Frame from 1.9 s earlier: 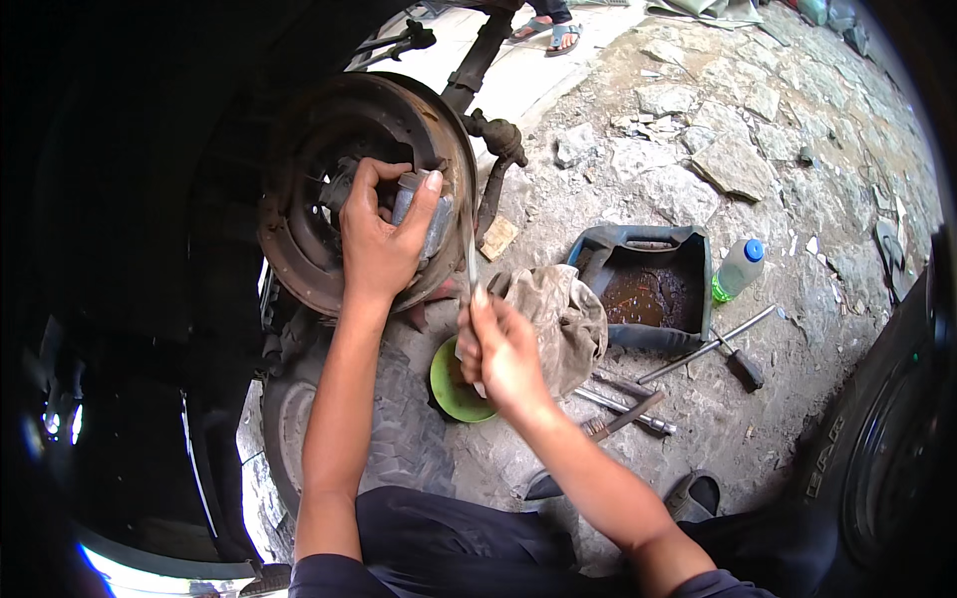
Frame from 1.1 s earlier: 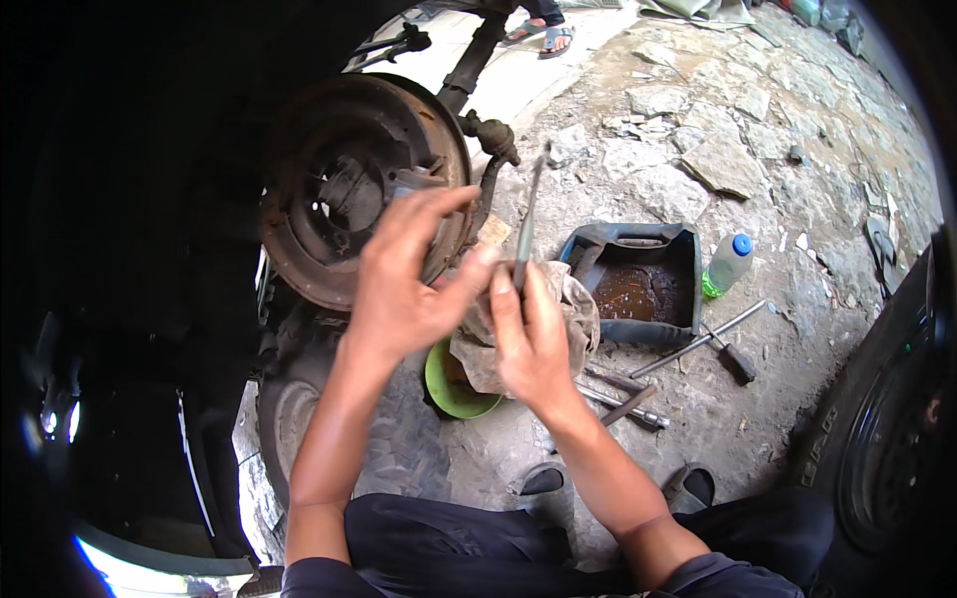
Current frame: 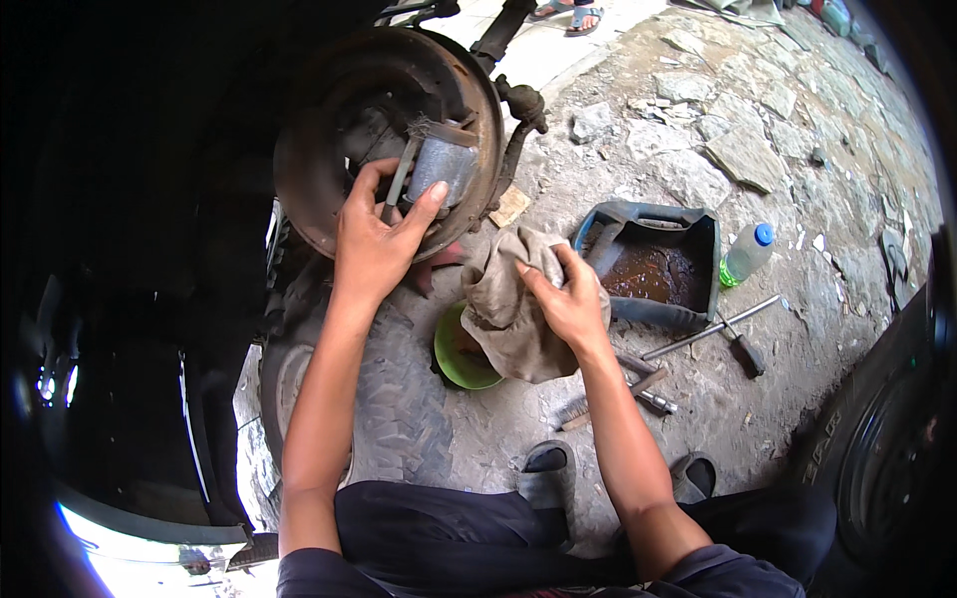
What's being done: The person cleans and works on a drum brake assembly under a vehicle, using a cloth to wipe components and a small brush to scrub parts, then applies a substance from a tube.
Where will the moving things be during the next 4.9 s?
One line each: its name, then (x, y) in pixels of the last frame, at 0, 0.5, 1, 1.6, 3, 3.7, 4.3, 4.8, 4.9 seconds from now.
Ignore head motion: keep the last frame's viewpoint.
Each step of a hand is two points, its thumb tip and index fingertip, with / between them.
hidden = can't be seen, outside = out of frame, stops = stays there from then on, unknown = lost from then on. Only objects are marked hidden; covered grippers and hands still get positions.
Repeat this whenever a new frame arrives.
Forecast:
small metal-handled brush: (399, 176) (443, 220) (477, 272) (419, 197) (421, 151) (423, 149) (415, 151) (430, 148) (432, 149)
dirty beige cloth: (516, 306) (537, 299) (602, 302) (499, 332) (489, 288) (500, 264) (497, 308) (491, 280) (487, 282)
left hand: (441, 188)/(418, 172) (481, 234)/(460, 213) (503, 325)/(494, 291) (459, 253)/(472, 244) (460, 165)/(428, 158) (460, 165)/(424, 152) (453, 163)/(424, 157) (465, 158)/(424, 144) (466, 163)/(426, 148)
right hand: (522, 268)/(537, 254) (598, 215)/(571, 211) (671, 254)/(636, 246) (524, 284)/(537, 247) (493, 221)/(509, 191) (499, 162)/(503, 112) (506, 224)/(485, 197) (501, 204)/(513, 143) (499, 210)/(516, 148)

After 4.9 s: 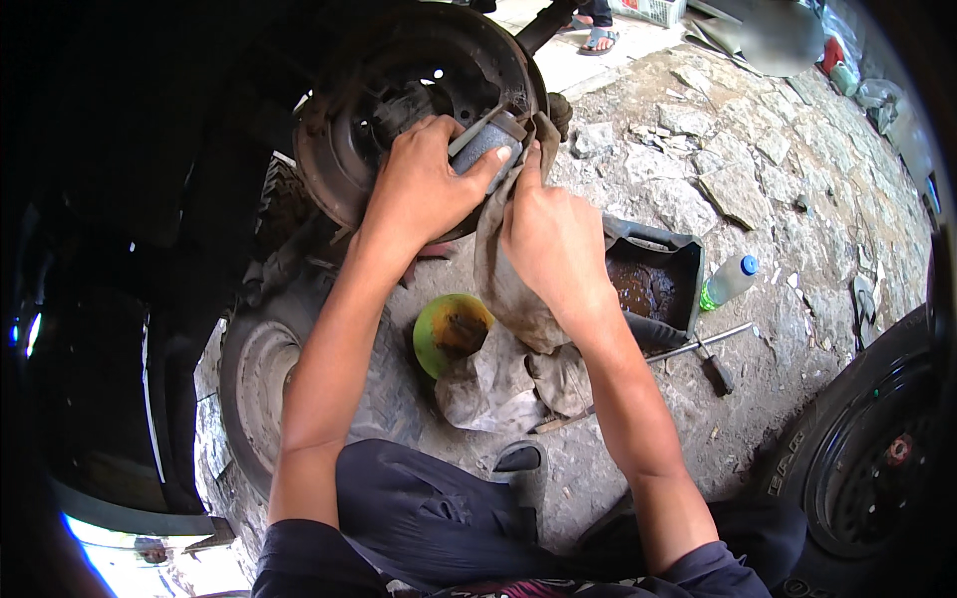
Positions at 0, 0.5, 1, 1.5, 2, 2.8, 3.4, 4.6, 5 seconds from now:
small metal-handled brush: (468, 135) (465, 134) (427, 162) (431, 161) (426, 158) (427, 159) (426, 159) (430, 166) (443, 172)
dirty beige cloth: (511, 272) (534, 319) (505, 291) (533, 315) (507, 297) (542, 314) (484, 306) (533, 320) (502, 353)
round rusty brake backing plate with cylinder: (414, 120) (418, 123) (419, 124) (413, 127) (414, 128) (417, 128) (415, 127) (414, 139) (414, 138)
left hand: (501, 154)/(458, 133) (507, 157)/(455, 132) (458, 182)/(432, 183) (468, 185)/(431, 191) (466, 183)/(430, 194) (465, 186)/(429, 193) (464, 184)/(427, 193) (473, 189)/(434, 199) (494, 194)/(444, 188)
right hand: (520, 206)/(544, 150) (430, 292)/(451, 241) (511, 243)/(503, 203) (448, 289)/(458, 237) (533, 251)/(515, 217) (440, 287)/(429, 247) (483, 276)/(466, 228) (430, 301)/(412, 265) (488, 329)/(458, 313)

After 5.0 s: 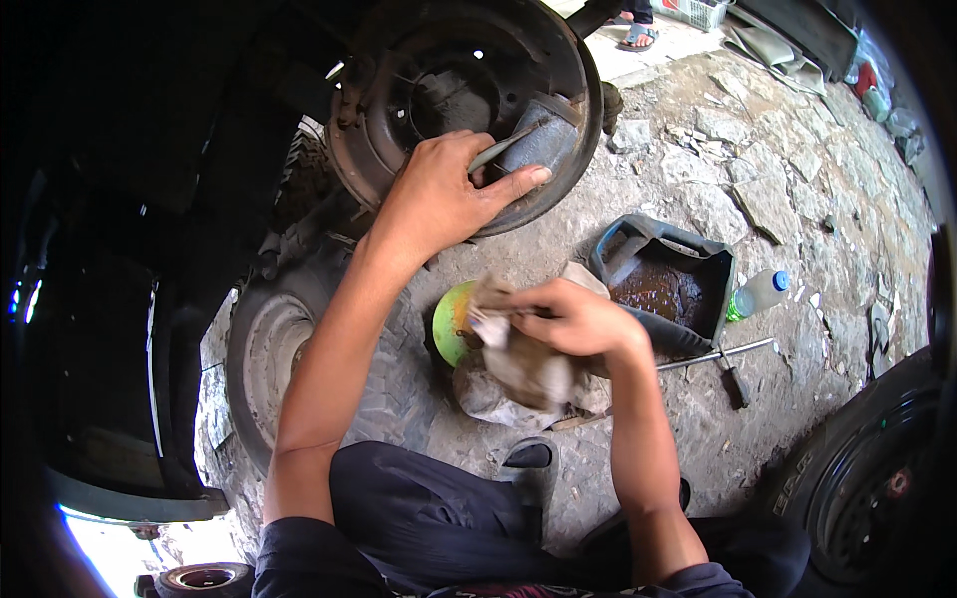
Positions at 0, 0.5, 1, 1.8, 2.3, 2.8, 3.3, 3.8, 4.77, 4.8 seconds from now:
small metal-handled brush: (490, 152) (451, 156) (328, 170) (324, 129) (327, 125) (325, 105) (324, 96) (340, 107) (523, 129) (565, 107)
dirty beige cloth: (531, 347) (567, 341) stops
round rusty brake backing plate with cylinder: (464, 112) (466, 110) (462, 107) (468, 95) (467, 95) (470, 95) (475, 97) (470, 95) (519, 46) (519, 46)
left hand: (545, 181)/(489, 169) (505, 156)/(466, 173) (360, 137)/(366, 148) (363, 103)/(362, 117) (358, 102)/(352, 112) (363, 87)/(359, 96) (370, 84)/(362, 96) (368, 84)/(357, 102) (437, 8)/(527, 40) (457, 4)/(538, 40)
right hand: (521, 322)/(490, 302) (586, 108)/(577, 111) (577, 102)/(575, 121) (591, 83)/(571, 118) (585, 97)/(566, 129) (573, 124)/(559, 149) (587, 129)/(567, 161) (581, 131)/(562, 153) (499, 141)/(519, 51) (503, 106)/(507, 47)

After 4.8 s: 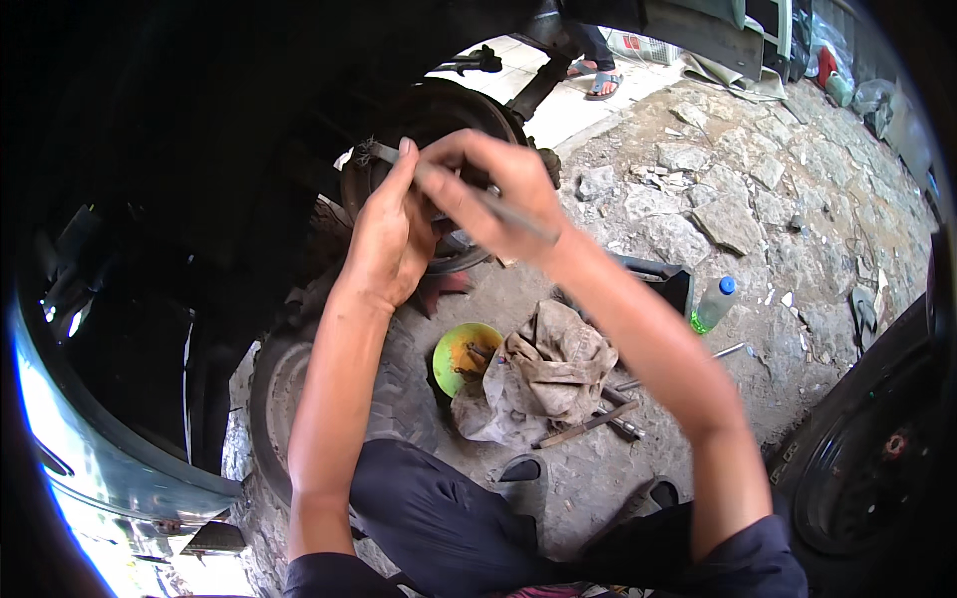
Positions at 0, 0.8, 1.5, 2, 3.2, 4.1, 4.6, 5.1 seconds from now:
small metal-handled brush: (471, 191) (539, 238) (524, 265) (522, 243) (538, 259) (531, 254) stops
round rusty brake backing plate with cylinder: (441, 157) (436, 178) stops
left hand: (401, 136)/(460, 142) (477, 198)/(460, 184) (478, 198)/(460, 182) (479, 198)/(461, 185) (483, 198)/(470, 176) stops
right hand: (426, 202)/(429, 164) (527, 219)/(524, 183) (517, 264)/(514, 218) (525, 272)/(513, 231) (528, 253)/(521, 209) (526, 232)/(526, 194) stops

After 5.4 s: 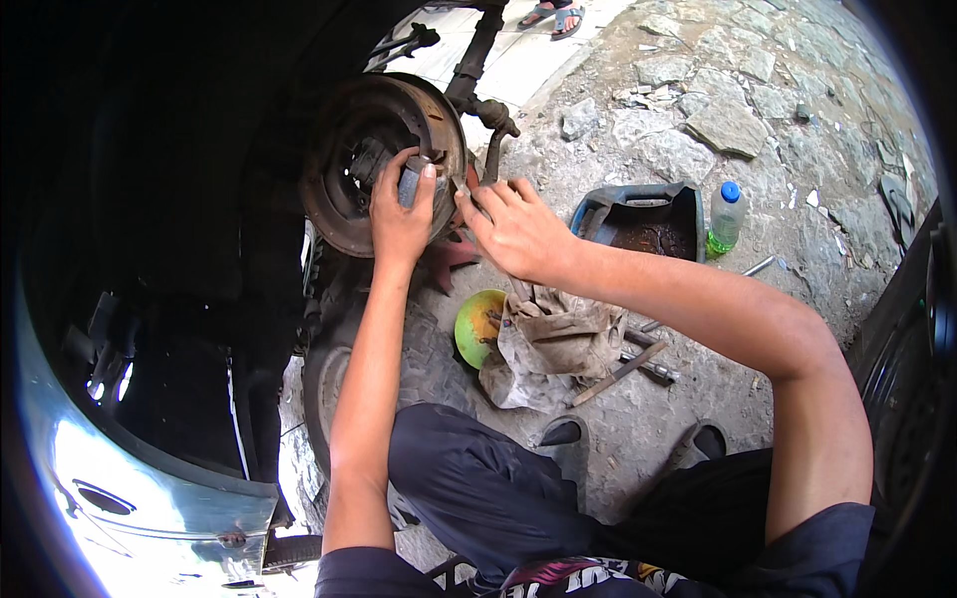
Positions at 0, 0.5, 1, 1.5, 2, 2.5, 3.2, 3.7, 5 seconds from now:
small metal-handled brush: (490, 239) (491, 239) (489, 240) (488, 233) (488, 222) stops
right hand: (480, 229)/(465, 190) (487, 228)/(467, 187) (485, 236)/(465, 194) (485, 232)/(464, 189) (483, 216)/(461, 171) (480, 199)/(465, 160) (484, 213)/(464, 171) (484, 209)/(463, 169) (471, 202)/(464, 161)

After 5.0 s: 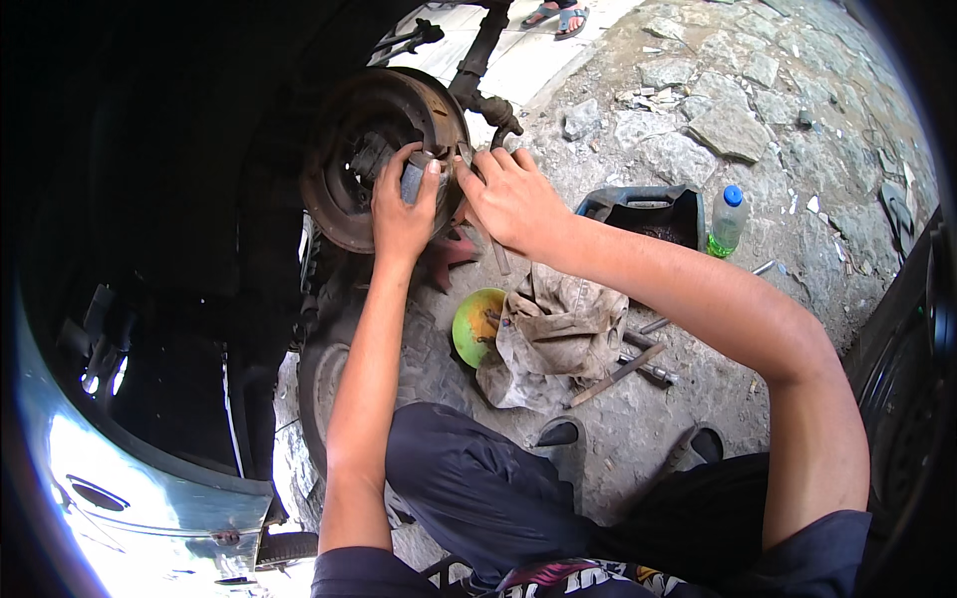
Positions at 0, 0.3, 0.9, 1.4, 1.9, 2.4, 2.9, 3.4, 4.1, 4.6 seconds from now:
small metal-handled brush: (484, 217) (480, 234) (479, 202) (477, 205) (478, 198) (488, 202) (490, 219) stops
right hand: (472, 201)/(466, 160) (470, 219)/(461, 179) (473, 181)/(465, 147) (472, 187)/(467, 155) (466, 186)/(469, 162) (473, 188)/(468, 169) (476, 202)/(466, 186) (476, 199)/(464, 185) (470, 211)/(461, 187) (465, 208)/(466, 185)

